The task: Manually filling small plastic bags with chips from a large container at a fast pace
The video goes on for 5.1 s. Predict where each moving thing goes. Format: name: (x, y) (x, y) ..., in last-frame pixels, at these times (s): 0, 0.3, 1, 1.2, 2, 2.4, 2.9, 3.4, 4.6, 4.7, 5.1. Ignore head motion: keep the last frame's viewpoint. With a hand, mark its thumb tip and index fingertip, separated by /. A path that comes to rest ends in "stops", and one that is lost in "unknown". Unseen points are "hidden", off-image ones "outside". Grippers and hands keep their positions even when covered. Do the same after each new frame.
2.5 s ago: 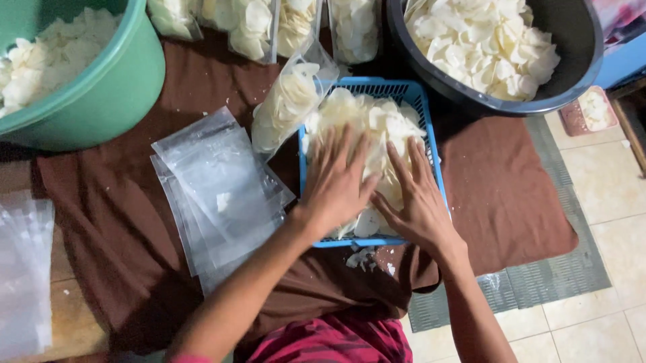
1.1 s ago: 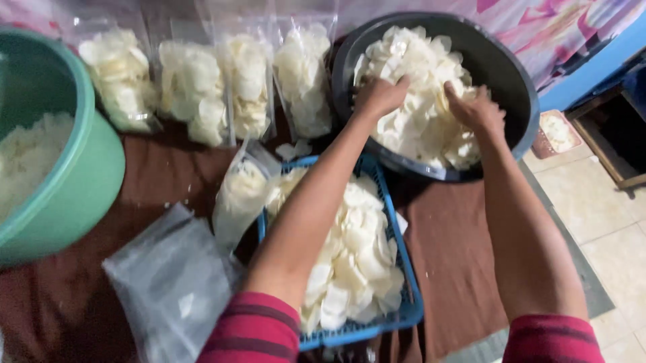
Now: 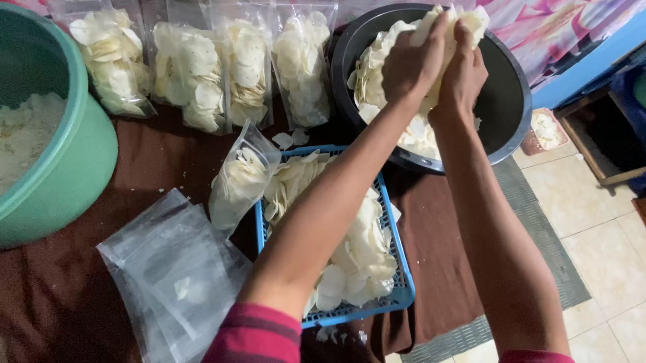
clear plastic bag of chips: (241, 182) (241, 182) (241, 182) (241, 182) (208, 160) (190, 165) (199, 170) (201, 171) (224, 189) (224, 188) (222, 166)
double handful of pale chips: (448, 40) (360, 100) (306, 213) (303, 215) hidden hidden hidden hidden hidden hidden hidden
left hand: (438, 17)/(425, 44) (349, 75)/(338, 79) (319, 226)/(279, 165) (311, 238)/(285, 173) (228, 196)/(179, 147) (232, 198)/(174, 157) (231, 203)/(173, 161) (233, 204)/(178, 162) (239, 211)/(195, 171) (239, 213)/(197, 172) (239, 203)/(193, 157)
right hand: (462, 30)/(445, 36) (377, 90)/(364, 88) (324, 208)/(349, 169) (327, 223)/(344, 184) (287, 168)/(308, 162) (240, 165)/(256, 159) (274, 172)/(307, 182) (271, 157)/(286, 159) (210, 164)/(214, 179) (214, 171)/(223, 189) (233, 153)/(223, 155)

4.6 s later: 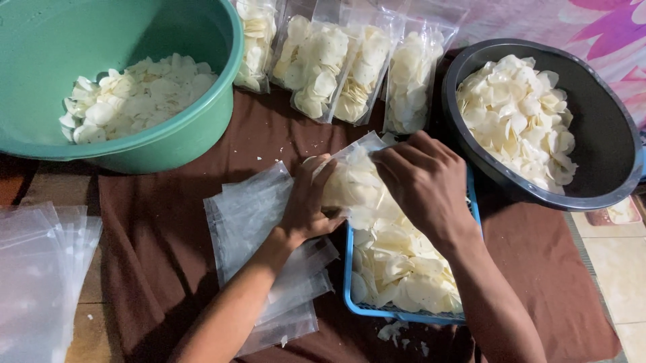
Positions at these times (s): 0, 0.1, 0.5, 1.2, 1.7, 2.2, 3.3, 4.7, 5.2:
clear plastic bag of chips: (352, 183) (352, 181) (344, 164) (350, 167) (354, 180) (356, 180) (351, 180) (352, 173) (352, 173)
left hand: (348, 207)/(337, 161) (348, 209)/(338, 162) (340, 201)/(323, 151) (341, 204)/(327, 155) (344, 203)/(335, 165) (342, 204)/(337, 167) (336, 196)/(333, 156) (335, 193)/(331, 155) (341, 193)/(330, 156)
right hand: (380, 154)/(379, 167) (375, 161)/(382, 177) (402, 150)/(398, 149) (351, 225)/(353, 220) (390, 161)/(392, 160) (389, 163)/(390, 173) (396, 193)/(402, 186) (422, 148)/(397, 148) (388, 208)/(377, 207)

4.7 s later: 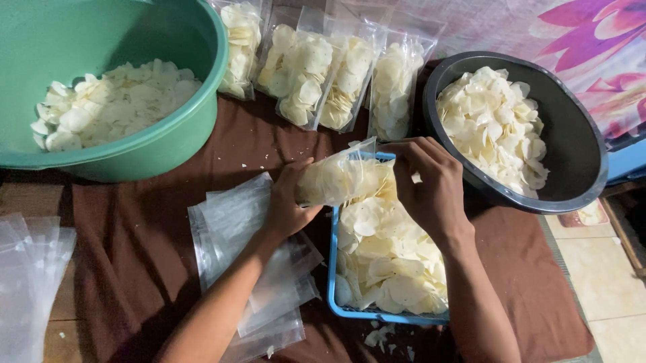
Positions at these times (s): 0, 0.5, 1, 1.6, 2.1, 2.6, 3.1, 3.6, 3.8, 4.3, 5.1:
clear plastic bag of chips: (337, 178) (338, 178) (336, 176) (339, 183) (340, 185) (328, 172) (324, 170) (331, 180) stops
right hand: (405, 154)/(382, 154) (372, 213)/(362, 212) (397, 164)/(387, 157) (378, 168)/(380, 168) (372, 176)/(378, 179) (395, 155)/(384, 154) (348, 208)/(352, 206) (395, 157)/(389, 141) (381, 168)/(385, 166) (371, 164)/(374, 165) (358, 177)/(364, 177)

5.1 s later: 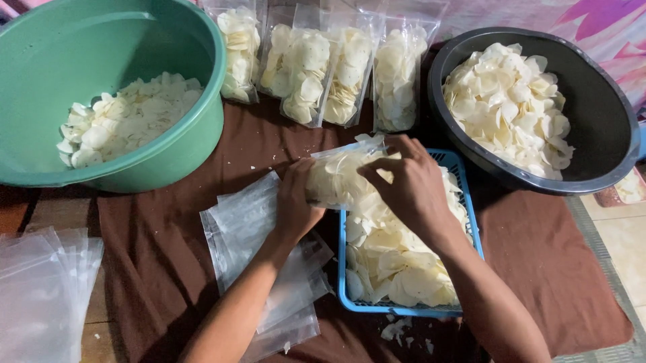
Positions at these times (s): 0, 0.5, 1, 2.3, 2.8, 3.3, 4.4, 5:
clear plastic bag of chips: (341, 176) (333, 169) (343, 174) (332, 164) (335, 170) (341, 178) (324, 155) (337, 170)
left hand: (323, 190)/(317, 159) (330, 187)/(310, 156) (327, 186)/(315, 159) (324, 192)/(309, 158) (325, 186)/(311, 158) (329, 188)/(316, 162) (326, 184)/(303, 157) (330, 187)/(313, 159)
right hand: (363, 170)/(369, 170) (380, 206)/(375, 195) (387, 160)/(387, 155) (361, 225)/(364, 224) (382, 196)/(388, 190) (384, 149)/(379, 150) (359, 220)/(371, 204) (392, 153)/(387, 147)

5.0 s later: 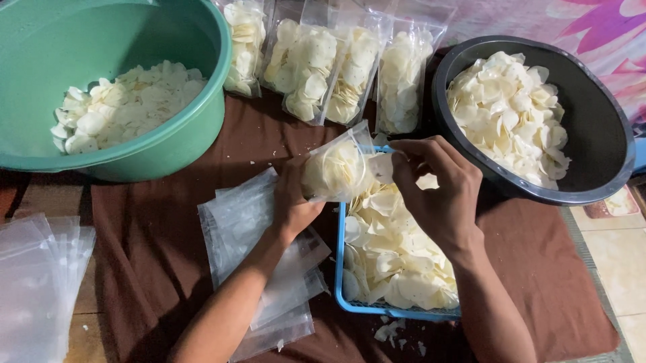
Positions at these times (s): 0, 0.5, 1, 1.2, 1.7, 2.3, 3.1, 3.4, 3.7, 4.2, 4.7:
right hand: (397, 153)/(392, 147) (383, 172)/(389, 171) (369, 162)/(373, 162) (356, 166)/(356, 154) (361, 165)/(354, 163) (373, 161)/(379, 169) (373, 167)/(379, 161) (379, 161)/(385, 160) (373, 164)/(381, 162) (380, 143)/(386, 147) (386, 220)/(383, 202)

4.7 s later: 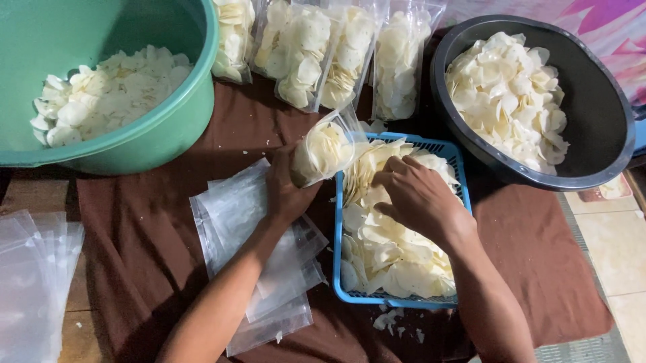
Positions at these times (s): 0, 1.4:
clear plastic bag of chips: (327, 149) (340, 164)
right hand: (382, 206)/(378, 188) (373, 151)/(372, 152)

